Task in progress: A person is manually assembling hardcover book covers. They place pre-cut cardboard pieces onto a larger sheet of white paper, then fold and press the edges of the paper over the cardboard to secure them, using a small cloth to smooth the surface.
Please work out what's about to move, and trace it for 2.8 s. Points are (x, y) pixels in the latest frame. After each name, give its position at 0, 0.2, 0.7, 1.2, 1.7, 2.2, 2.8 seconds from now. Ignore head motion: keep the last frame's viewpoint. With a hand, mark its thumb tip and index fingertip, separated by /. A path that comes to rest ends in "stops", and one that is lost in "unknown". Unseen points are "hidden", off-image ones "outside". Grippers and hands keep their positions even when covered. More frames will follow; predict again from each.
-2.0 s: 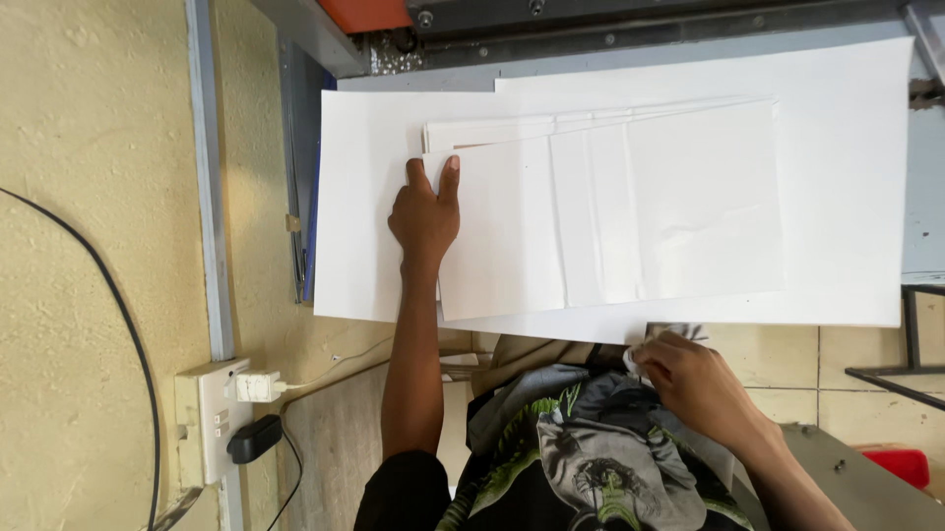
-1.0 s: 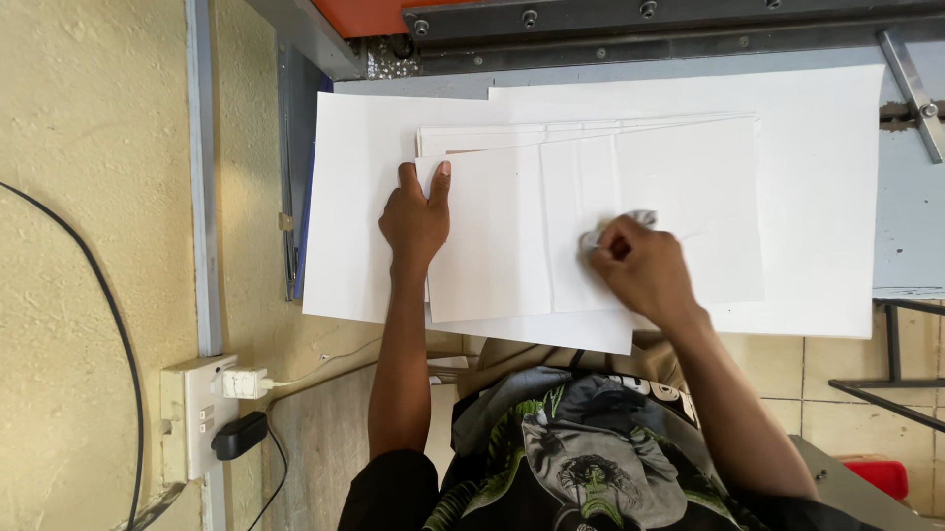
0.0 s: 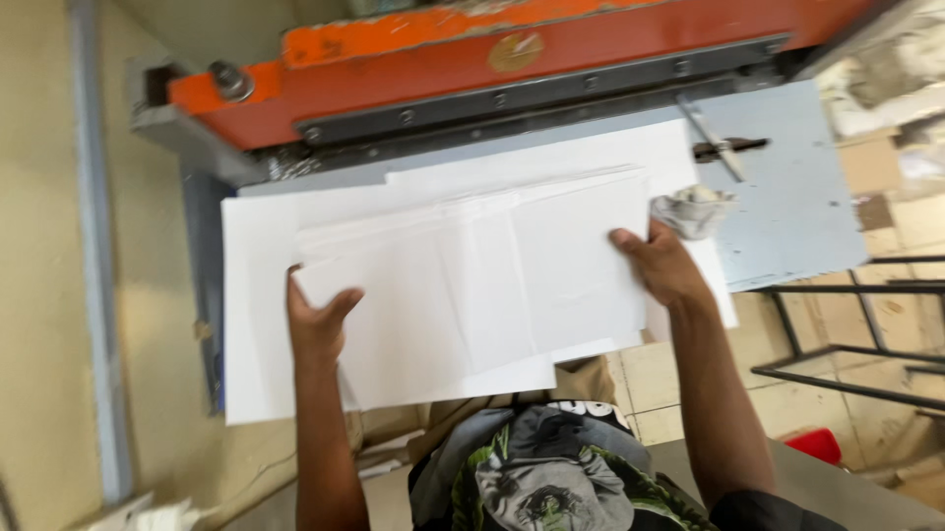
stack of white book covers: (484, 280) (472, 253) (496, 219) (494, 249) (503, 254) (514, 257) (534, 254)
left hand: (363, 289)/(321, 260) (341, 305)/(278, 264) (347, 301)/(312, 227) (349, 288)/(317, 257) (312, 325)/(312, 280) (484, 336)/(436, 247) (549, 283)/(507, 250)
right hand: (615, 234)/(616, 225) (637, 237)/(635, 228) (647, 257)/(657, 191) (628, 269)/(655, 221) (657, 276)/(652, 224) (678, 266)/(670, 224) (591, 287)/(616, 219)

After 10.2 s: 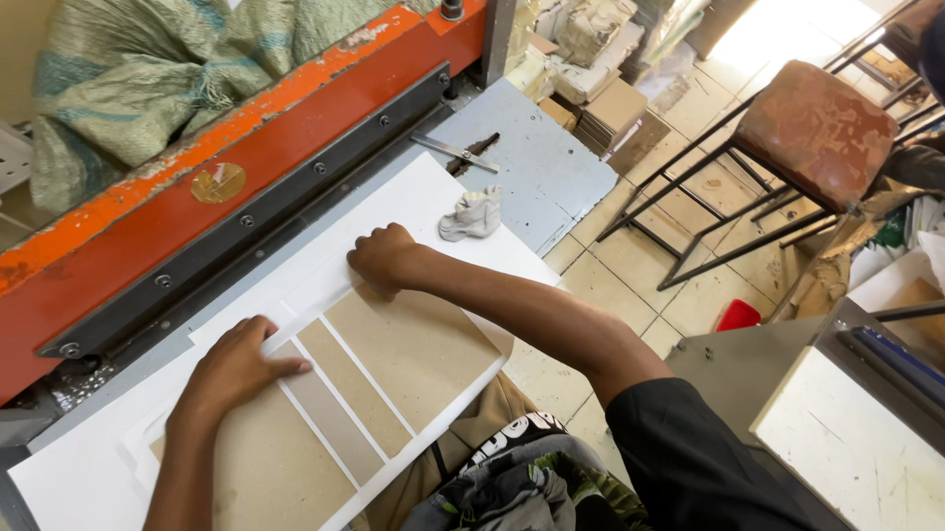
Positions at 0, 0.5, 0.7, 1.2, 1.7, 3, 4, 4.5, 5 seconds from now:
small crumpled grey-white cloth: (471, 215) (471, 215) (471, 215) (465, 214) (337, 275) (329, 291) (304, 316) (333, 295) (335, 280)
white paper cover with brown cardboard panels: (337, 401) (355, 397) (340, 401) (339, 391) (337, 390) (340, 389) (337, 399) stops
left hand: (302, 377)/(276, 349) (358, 343)/(330, 334) (370, 312)/(338, 287) (357, 320)/(352, 290) (356, 319)/(360, 307) (361, 333)/(319, 330) (323, 361)/(319, 360) (309, 378)/(260, 366) (301, 387)/(250, 376)
right hand: (394, 301)/(366, 275) (399, 304)/(390, 294) (390, 309)/(378, 288) (477, 248)/(457, 225) (355, 292)/(362, 299) (344, 315)/(337, 322) (322, 323)/(324, 334) (353, 326)/(341, 321) (361, 302)/(350, 309)

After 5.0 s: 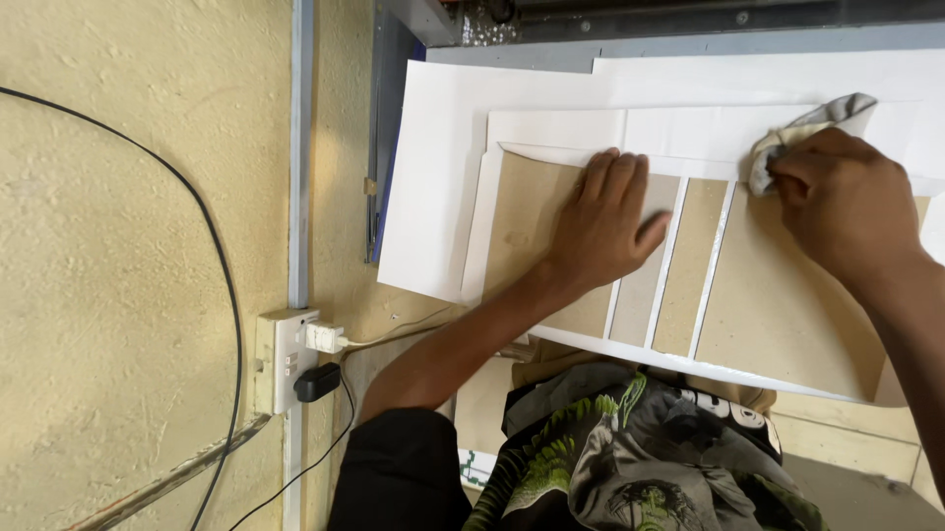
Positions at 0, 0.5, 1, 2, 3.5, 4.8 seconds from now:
small crumpled grey-white cloth: (797, 133) (605, 121) (552, 137) (721, 156) outside outside
white paper cover with brown cardboard panels: (685, 265) (674, 269) (662, 264) (677, 260) (844, 289) (653, 225)
left hand: (672, 225)/(644, 169) (618, 219)/(580, 175) (587, 206)/(562, 194) (568, 211)/(560, 205) (915, 205)/(875, 204) (756, 192)/(792, 118)
right hand: (800, 190)/(778, 183) (616, 180)/(606, 174) (566, 155)/(572, 166) (735, 181)/(731, 179) outside (813, 189)/(829, 154)

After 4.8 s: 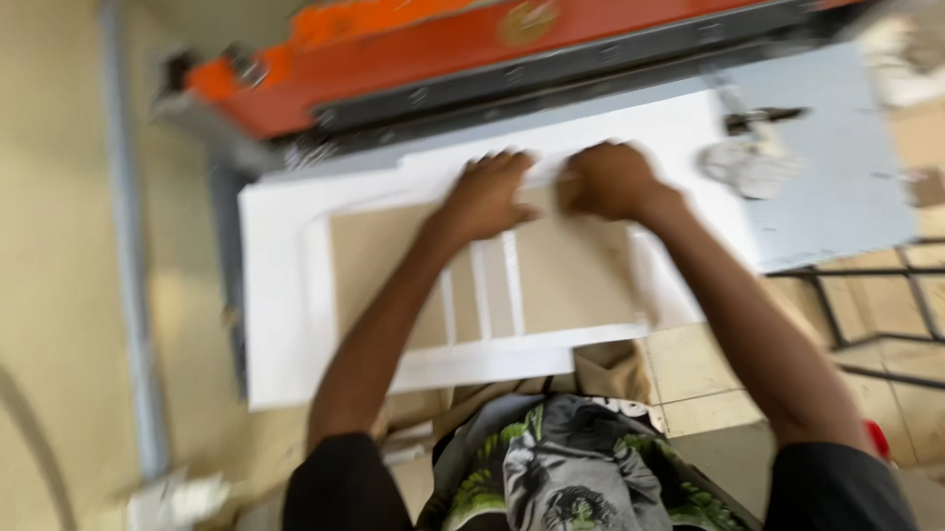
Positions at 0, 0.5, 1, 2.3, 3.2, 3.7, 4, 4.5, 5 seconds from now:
small crumpled grey-white cloth: (747, 165) (747, 165) (747, 165) (747, 165) (658, 152) (609, 144) (630, 153) (630, 156) (582, 133)
white paper cover with brown cardboard panels: (484, 268) (475, 260) (468, 268) (467, 261) (481, 256) stops
left hand: (538, 223)/(538, 170) (510, 222)/(506, 196) (351, 224)/(339, 181) (559, 232)/(543, 173) (571, 226)/(576, 191) (557, 225)/(558, 220) (550, 224)/(550, 225) (524, 229)/(515, 195) (512, 230)/(505, 207)
right hand: (575, 212)/(575, 187) (594, 243)/(588, 186) (591, 242)/(592, 199) (596, 210)/(589, 188) (745, 173)/(737, 180) (594, 201)/(582, 198) (609, 200)/(607, 196) (567, 199)/(558, 193) (535, 203)/(528, 202)

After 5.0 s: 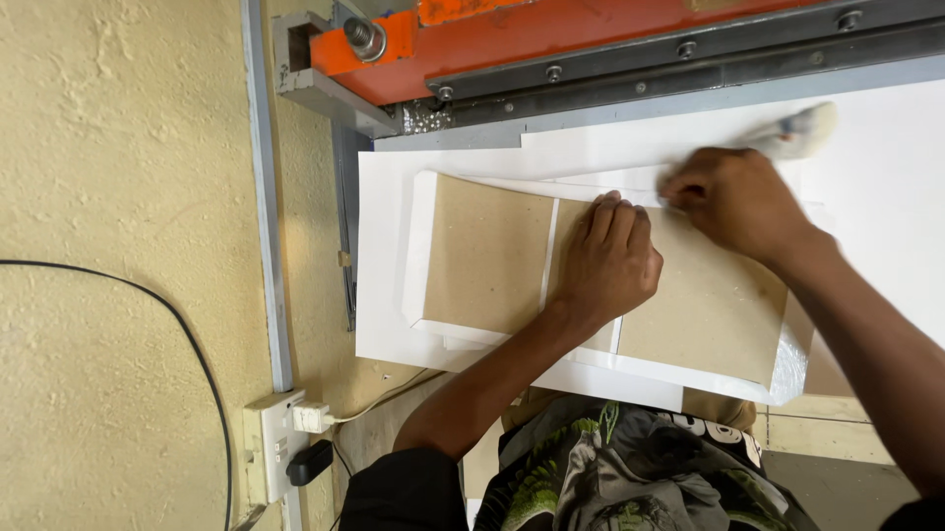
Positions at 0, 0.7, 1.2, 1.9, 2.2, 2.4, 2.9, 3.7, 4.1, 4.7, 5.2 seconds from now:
small crumpled grey-white cloth: (775, 137) (917, 144) (944, 149) (944, 149) (944, 149) (944, 149) (665, 191) (738, 188) (583, 179) (721, 189) (596, 189)
white paper cover with brown cardboard panels: (594, 277) (601, 281) (614, 313) (655, 289) (653, 292) (658, 293) (656, 293) (656, 295) (658, 291) (658, 302) (641, 309)
left hand: (643, 248)/(640, 220) (604, 272)/(600, 210) (635, 284)/(609, 227) (669, 254)/(656, 200) (663, 249)/(677, 210) (657, 255)/(674, 215) (651, 255)/(663, 233) (649, 262)/(613, 199) (630, 252)/(604, 213) (592, 261)/(566, 211) (554, 260)/(525, 214)
right hand: (678, 208)/(668, 206) outside/(940, 158) (677, 283)/(707, 226) (683, 268)/(696, 200) (675, 268)/(683, 214) (714, 269)/(710, 248) (701, 213)/(689, 200) (768, 216)/(764, 214) (622, 199)/(610, 193) (760, 215)/(757, 207) (636, 216)/(633, 207)

